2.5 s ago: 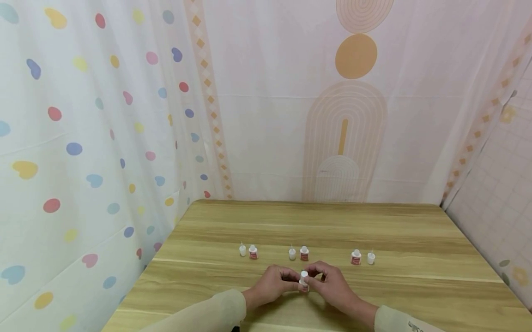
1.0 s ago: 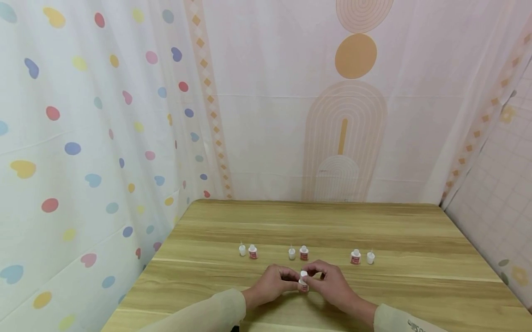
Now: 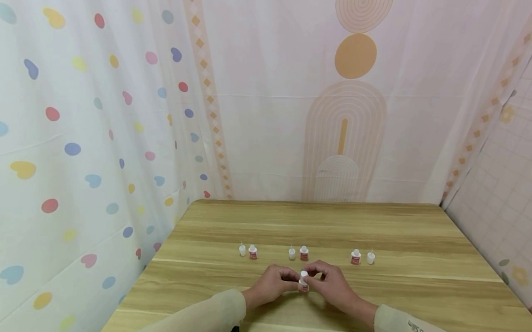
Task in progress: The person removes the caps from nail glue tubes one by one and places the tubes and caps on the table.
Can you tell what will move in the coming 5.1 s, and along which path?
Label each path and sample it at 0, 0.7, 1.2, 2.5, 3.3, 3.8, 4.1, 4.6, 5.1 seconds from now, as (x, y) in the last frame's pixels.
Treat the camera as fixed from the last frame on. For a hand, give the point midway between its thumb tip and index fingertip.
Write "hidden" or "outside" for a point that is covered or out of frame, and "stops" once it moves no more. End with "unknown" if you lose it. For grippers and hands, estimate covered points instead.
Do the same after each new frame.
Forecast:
white nail glue cap with brush: (303, 276) (304, 276) (304, 275) (304, 275) (305, 270) (308, 267) (311, 267) (314, 268) (317, 270)
right hand: (289, 272) (289, 272) (289, 272) (288, 273) (291, 269) (294, 262) (297, 262) (301, 265) (304, 268)

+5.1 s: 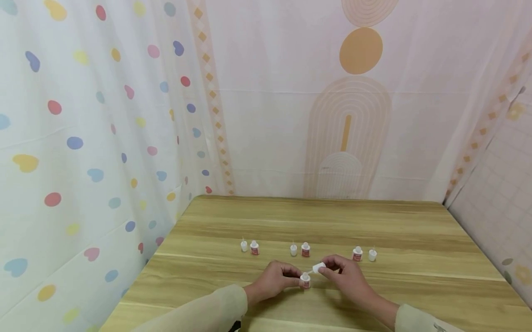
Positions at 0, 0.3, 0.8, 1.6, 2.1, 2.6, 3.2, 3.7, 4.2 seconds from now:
white nail glue cap with brush: (318, 267) (319, 267) (320, 268) (325, 263) (327, 261) stops
right hand: (306, 265) (307, 265) (308, 266) (312, 261) (315, 257) stops

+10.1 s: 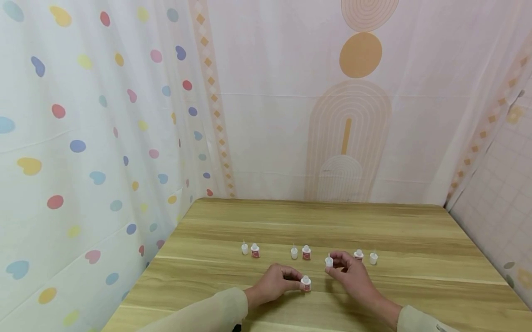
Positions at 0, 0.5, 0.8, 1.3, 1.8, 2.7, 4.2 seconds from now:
white nail glue cap with brush: (329, 263) (329, 264) (330, 268) (328, 275) (327, 280) (326, 284) (325, 285)
right hand: (313, 260) (313, 264) (314, 267) (313, 275) (312, 282) stops

